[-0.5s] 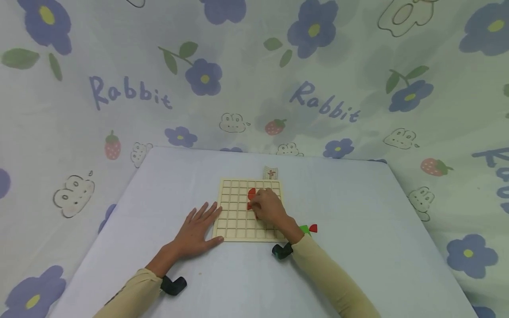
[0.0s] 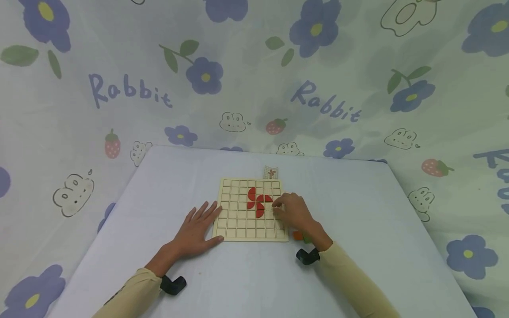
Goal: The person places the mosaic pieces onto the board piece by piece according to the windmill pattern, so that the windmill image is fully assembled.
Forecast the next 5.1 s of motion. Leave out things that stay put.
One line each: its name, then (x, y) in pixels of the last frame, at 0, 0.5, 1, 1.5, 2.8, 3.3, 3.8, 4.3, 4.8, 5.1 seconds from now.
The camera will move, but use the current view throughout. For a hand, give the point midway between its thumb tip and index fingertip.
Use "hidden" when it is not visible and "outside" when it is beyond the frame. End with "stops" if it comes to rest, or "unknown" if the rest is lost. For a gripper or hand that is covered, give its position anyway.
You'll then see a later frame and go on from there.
red quarter-circle mosaic piece: (314, 229) (315, 229) (315, 229) (308, 214) (259, 195) (246, 199) (240, 205) stops
right hand: (270, 210) (304, 226) (309, 233) (302, 217) (255, 195) (243, 200) (235, 205) (236, 206) (275, 222) (297, 238)

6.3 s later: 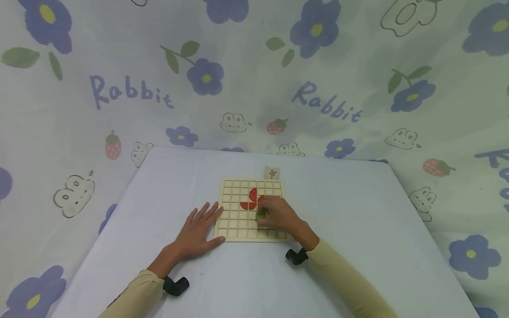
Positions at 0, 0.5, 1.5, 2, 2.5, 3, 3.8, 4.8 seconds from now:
orange square mosaic piece: hidden hidden hidden hidden (301, 233) (290, 228) (254, 227) (251, 223)
right hand: (256, 220) (247, 221) (269, 224) (286, 235) (296, 237) (284, 232) (247, 231) (248, 232)

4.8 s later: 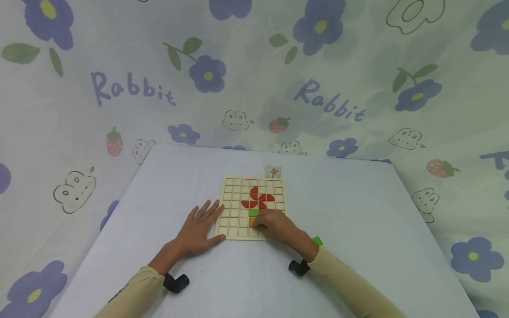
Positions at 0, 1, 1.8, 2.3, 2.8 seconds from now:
green square mosaic piece: (317, 241) hidden (311, 241) (279, 232) (255, 230)
right hand: (249, 231) (292, 245) (306, 246) (272, 236) (249, 233)

